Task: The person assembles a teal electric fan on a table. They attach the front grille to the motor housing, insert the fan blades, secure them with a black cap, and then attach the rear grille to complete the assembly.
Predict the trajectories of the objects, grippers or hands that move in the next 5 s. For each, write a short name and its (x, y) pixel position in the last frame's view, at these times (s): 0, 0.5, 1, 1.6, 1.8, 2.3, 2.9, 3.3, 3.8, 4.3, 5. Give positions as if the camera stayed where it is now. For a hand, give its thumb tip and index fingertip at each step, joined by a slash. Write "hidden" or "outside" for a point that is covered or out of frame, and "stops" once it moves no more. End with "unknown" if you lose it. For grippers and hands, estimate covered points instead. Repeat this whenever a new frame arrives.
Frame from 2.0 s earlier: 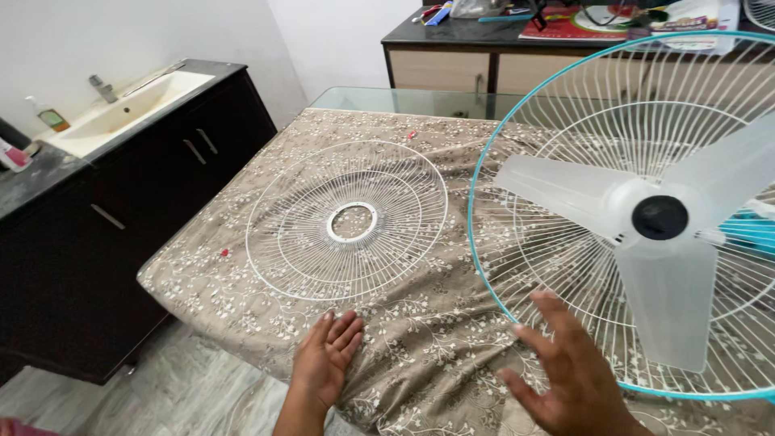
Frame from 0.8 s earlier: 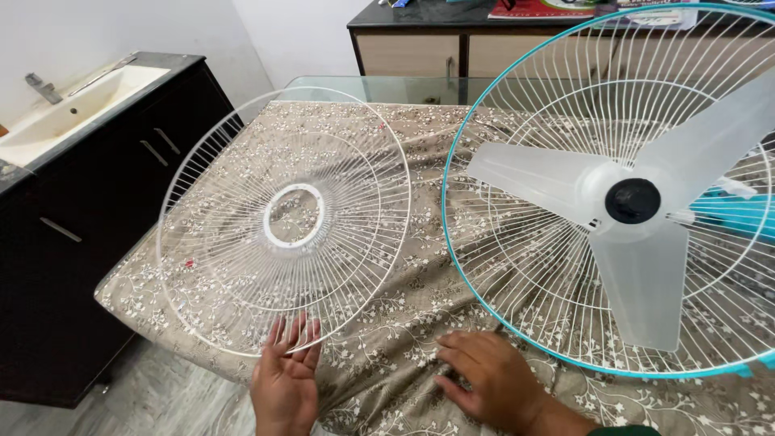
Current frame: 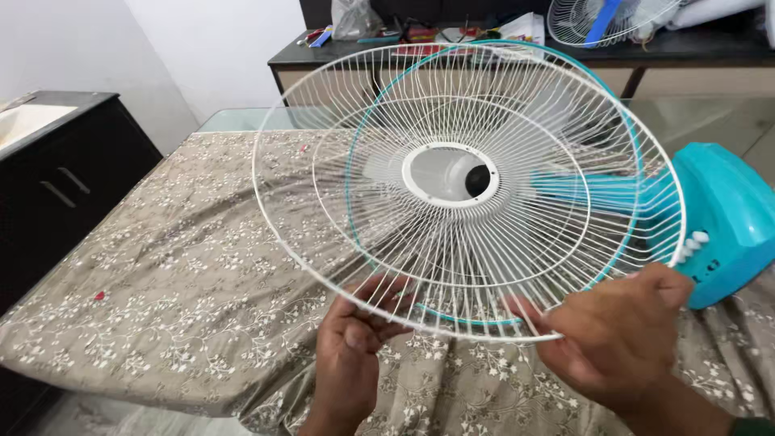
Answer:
white wire fan grille: (451, 176) (547, 92) (484, 220) (486, 187) (496, 195) (491, 194) (494, 196) (497, 196) (508, 207) (499, 204) (500, 199)
left hand: (361, 309)/(377, 283) (413, 271)/(397, 238) (367, 279)/(345, 287) (357, 234)/(347, 229) (377, 239)/(352, 226) (369, 255)/(353, 232) (365, 253)/(356, 233) (365, 260)/(362, 248) (375, 282)/(400, 282) (375, 276)/(390, 266) (371, 278)/(394, 270)
right hand: (530, 321)/(552, 322) outside (635, 277)/(639, 268) (599, 260)/(639, 224) (591, 269)/(651, 237) (592, 284)/(643, 243) (585, 288)/(639, 245) (595, 279)/(644, 245) (619, 274)/(625, 244) (540, 308)/(565, 268) (485, 329)/(499, 291)

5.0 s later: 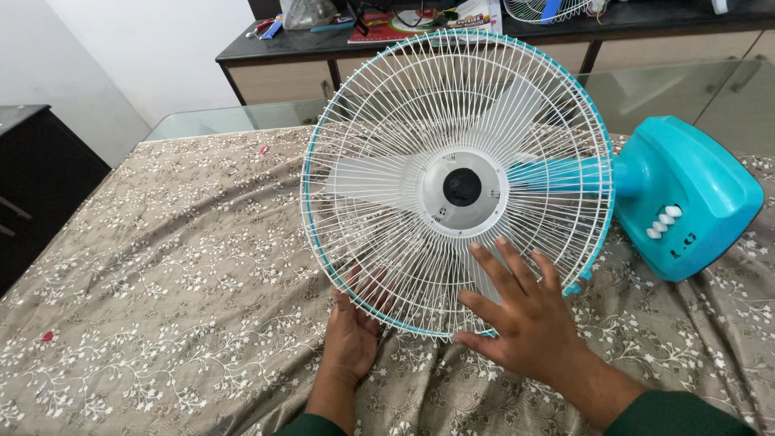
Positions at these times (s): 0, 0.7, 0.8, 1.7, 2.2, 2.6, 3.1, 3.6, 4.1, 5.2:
left hand: (335, 289)/(361, 274) (336, 287)/(364, 273) (337, 287)/(361, 272) (336, 287)/(360, 272) (319, 242)/(303, 226) (325, 187)/(301, 160) (331, 191)/(304, 165) (345, 214)/(301, 173) (344, 217)/(301, 177) (380, 282)/(359, 281)
right hand: (455, 337)/(467, 296) (442, 316)/(437, 222) (443, 315)/(439, 224) (441, 315)/(435, 225) (539, 212)/(589, 155) (610, 178)/(613, 163) (615, 177)/(616, 161) (602, 198)/(608, 171) (608, 190)/(603, 177) (578, 267)/(565, 255)

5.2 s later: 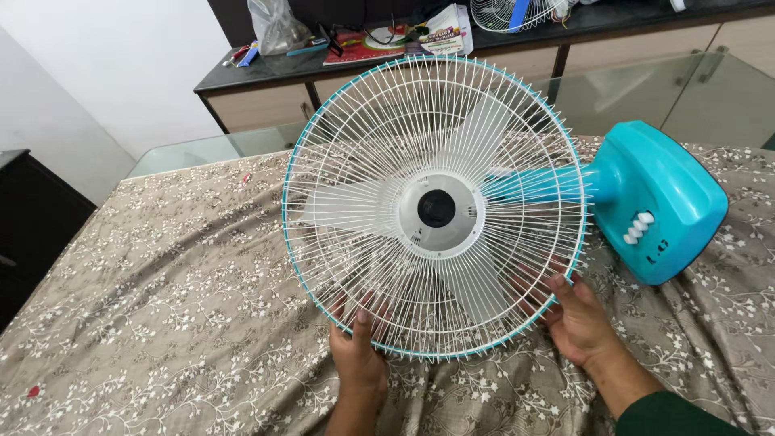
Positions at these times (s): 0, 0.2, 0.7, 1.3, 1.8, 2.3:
white wire fan grille: (440, 214) (439, 214) (434, 215) (438, 213) (446, 223) (453, 224)
left hand: (365, 311)/(346, 309) (363, 310)/(345, 309) (346, 287)/(267, 276) (389, 235)/(345, 180) (347, 160)/(303, 125) (335, 159)/(301, 135)
right hand: (559, 277)/(547, 264) (559, 273)/(550, 267) (548, 256)/(612, 198) (477, 227)/(492, 156) (518, 120)/(543, 101) (543, 115)/(550, 114)

